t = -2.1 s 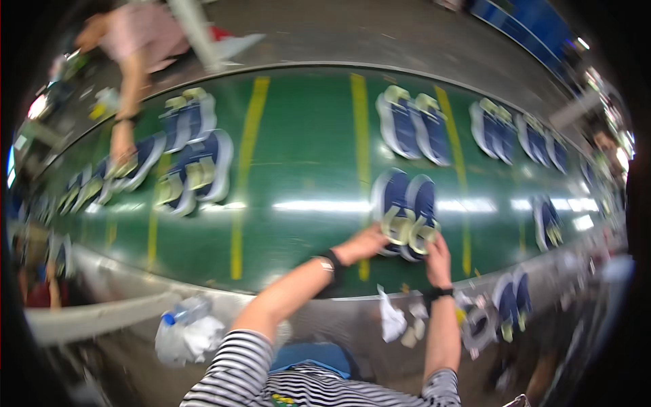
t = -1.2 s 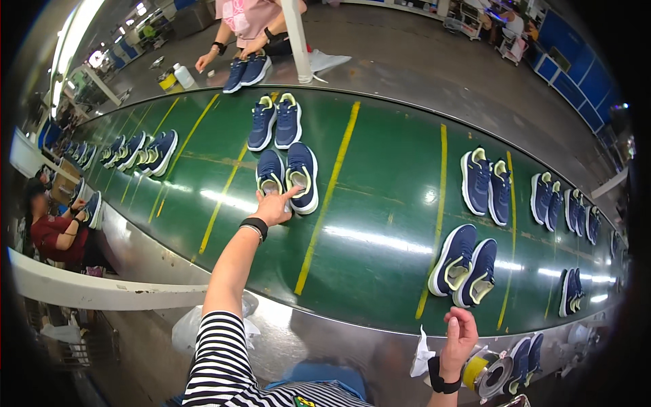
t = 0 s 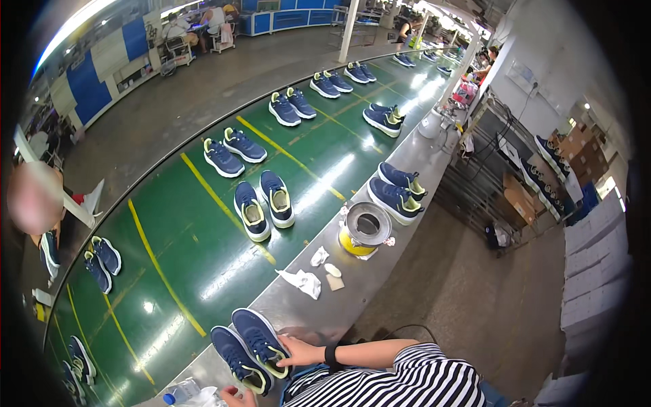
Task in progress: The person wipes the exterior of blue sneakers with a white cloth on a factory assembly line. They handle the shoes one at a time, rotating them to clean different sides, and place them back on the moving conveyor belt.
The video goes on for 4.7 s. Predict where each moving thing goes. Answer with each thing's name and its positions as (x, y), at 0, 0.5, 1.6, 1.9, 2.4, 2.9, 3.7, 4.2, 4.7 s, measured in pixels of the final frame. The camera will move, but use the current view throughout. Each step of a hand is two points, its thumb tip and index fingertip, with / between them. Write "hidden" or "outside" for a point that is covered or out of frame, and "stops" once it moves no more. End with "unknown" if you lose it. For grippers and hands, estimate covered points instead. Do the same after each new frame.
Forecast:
navy sneaker with white sole, left foot: (240, 359) (243, 355) (236, 352) (234, 353) (236, 353) (245, 350) (241, 360) (227, 341) (227, 329)
navy sneaker with white sole, right foot: (262, 342) (270, 331) (268, 327) (265, 327) (260, 327) (259, 327) (265, 329) (251, 311) (241, 309)
left hand: (249, 388)/(238, 384) (253, 376)/(244, 364) (244, 371)/(221, 355) (244, 372)/(216, 357) (250, 375)/(215, 362) (235, 358)/(228, 350) (224, 367)/(238, 364) (208, 350)/(221, 341) (211, 339)/(224, 326)
right hand: (278, 365)/(276, 336) (288, 346)/(278, 320) (293, 331)/(280, 308) (296, 333)/(279, 307) (289, 340)/(277, 310) (275, 324)/(268, 307) (276, 309)/(273, 313) (261, 292)/(253, 299) (253, 290)/(239, 298)

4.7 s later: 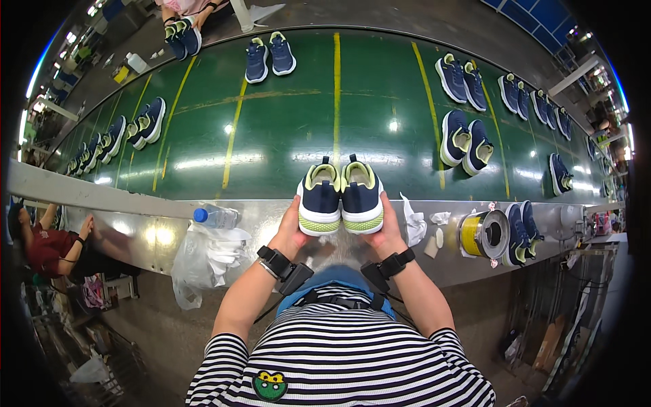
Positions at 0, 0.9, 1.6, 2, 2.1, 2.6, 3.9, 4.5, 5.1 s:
navy sneaker with white sole, left foot: (320, 198) (301, 207) (317, 192) (352, 145) (363, 139) (362, 146) (367, 130) (389, 123) (401, 125)
navy sneaker with white sole, right foot: (361, 196) (345, 207) (357, 198) (383, 153) (396, 148) (388, 146) (410, 151) (418, 132) (428, 131)
left hand: (298, 195)/(320, 194) (283, 215)/(299, 208) (302, 204)/(313, 206) (327, 153)/(332, 156) (345, 146)/(338, 148) (354, 178)/(344, 151) (349, 153)/(344, 129) (382, 145)/(376, 138) (242, 245)/(252, 213)
right hand: (381, 191)/(361, 185) (367, 219)/(354, 208) (378, 209)/(362, 201) (398, 166)/(400, 161) (396, 164)/(407, 156) (390, 182)/(401, 160) (413, 175)/(425, 162) (421, 150)/(433, 148) (349, 175)/(345, 172)

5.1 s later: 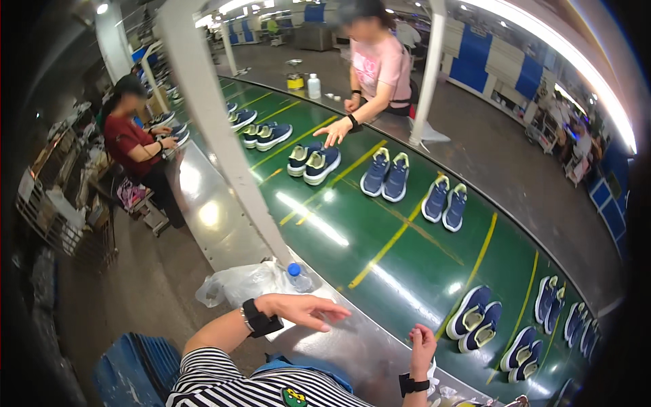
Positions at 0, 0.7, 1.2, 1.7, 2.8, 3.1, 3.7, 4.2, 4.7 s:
navy sneaker with white sole, left foot: (303, 159) (303, 159) (265, 131) (241, 166) (340, 322) (334, 323) (341, 329) (330, 328) (310, 334)
navy sneaker with white sole, right foot: (322, 165) (322, 165) (280, 137) (253, 164) (364, 344) (362, 346) (374, 354) (377, 351) (376, 349)
left hand: (329, 329)/(349, 313) (255, 182)/(262, 169) (265, 152)/(269, 142) (242, 172)/(247, 166) (317, 357)/(332, 348) (318, 338)/(328, 322) (322, 338)/(332, 331) (308, 337)/(315, 331) (293, 337)/(299, 340)
right hand: (419, 330)/(418, 325) (260, 197)/(303, 192) (249, 213)/(276, 210) (240, 193)/(281, 195) (343, 355)/(365, 352) (351, 359)/(373, 351) (363, 374)/(372, 364) (365, 372)/(383, 357) (412, 398)/(419, 405)

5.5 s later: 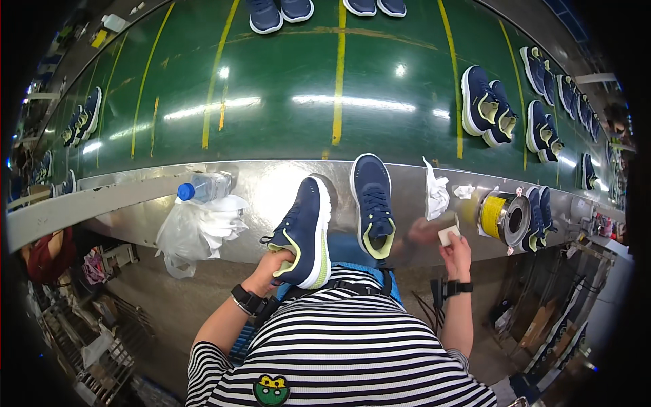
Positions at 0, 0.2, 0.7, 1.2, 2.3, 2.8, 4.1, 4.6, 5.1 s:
navy sneaker with white sole, left foot: (303, 233) (303, 235) (312, 235) (314, 239) (318, 239) (316, 238) (310, 218) (309, 212) (303, 214)
beige rubber cleaning block: (449, 235) (415, 230) (323, 183) (327, 208) (331, 205) (330, 208) (459, 221) stops
left hand: (291, 255)/(296, 253) (293, 257)/(297, 250) (299, 260)/(306, 253) (299, 265)/(308, 255) (307, 266)/(308, 266) (305, 266)/(307, 266) (305, 246)/(290, 204) (287, 239)/(275, 203) (298, 256)/(278, 204)
right hand: (449, 233)/(450, 234) (417, 231)/(415, 219) (321, 181)/(333, 182) (325, 205)/(338, 208) (327, 196)/(338, 199) (328, 203)/(338, 206) (437, 225)/(442, 216) (369, 228)/(380, 201) (448, 220)/(457, 212)

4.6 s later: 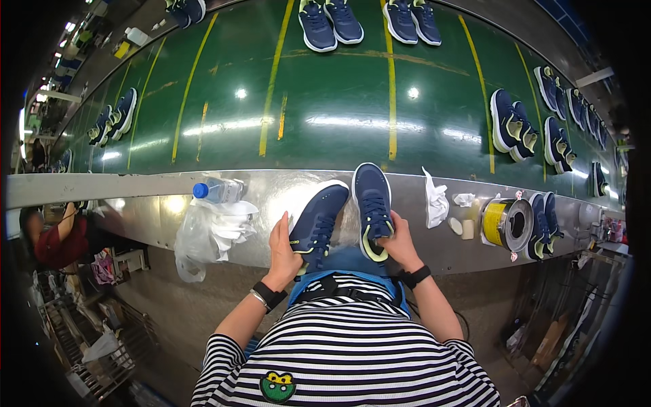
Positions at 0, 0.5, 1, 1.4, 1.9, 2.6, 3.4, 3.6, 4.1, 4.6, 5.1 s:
navy sneaker with white sole, left foot: (318, 222) (312, 223) (313, 223) (305, 272) (296, 298) (306, 299) (310, 299) (309, 300) (311, 301) (311, 301) (317, 254)
beige rubber cleaning block: (468, 230) (466, 230) (468, 230) (419, 243) (343, 290) (367, 290) (368, 288) (369, 291) (367, 286) (366, 255) (364, 225)
left hand: (296, 248)/(286, 211) (306, 264)/(288, 212) (316, 217)/(308, 206) (305, 269)/(312, 252) (315, 277)/(304, 275) (330, 280)/(309, 278) (334, 287)/(309, 276) (332, 289)/(308, 276) (338, 293)/(313, 274) (335, 290)/(312, 272) (313, 230)/(300, 223)
right hand: (377, 239)/(388, 213) (456, 232)/(464, 223) (462, 232)/(473, 229) (419, 244)/(421, 234) (340, 293)/(347, 285) (357, 295)/(367, 291) (361, 293)/(369, 289) (364, 293)/(372, 290) (358, 291)/(369, 287) (350, 289)/(359, 283) (362, 220)/(358, 211)

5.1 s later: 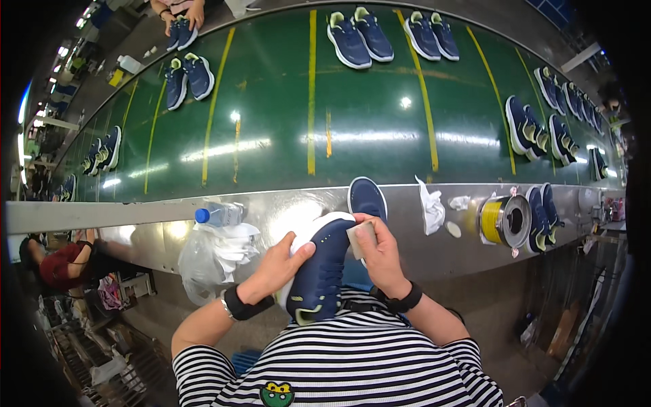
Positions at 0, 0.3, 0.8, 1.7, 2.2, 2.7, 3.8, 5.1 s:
navy sneaker with white sole, left foot: (319, 269) (319, 274) (309, 283) (310, 262) (325, 255) (333, 247) (328, 279) (303, 263)
beige rubber cleaning block: (361, 238) (350, 239) (340, 243) (462, 231) stops
white cloth: (430, 209) (430, 209) (430, 209) (430, 209) (421, 196) (516, 223) (333, 236) (319, 226)
left hand: (313, 246)/(302, 240) (309, 255)/(312, 243) (307, 274)/(308, 253) (295, 249)/(301, 238) (314, 239)/(317, 227) (323, 232)/(325, 220) (340, 256)/(342, 235) (302, 248)/(308, 232)
right hand: (359, 233)/(355, 225) (345, 229)/(342, 223) (332, 232)/(336, 240) (464, 230)/(471, 224) (419, 211)/(425, 204) (512, 227)/(513, 223) (352, 238)/(356, 231) (321, 226)/(323, 216)

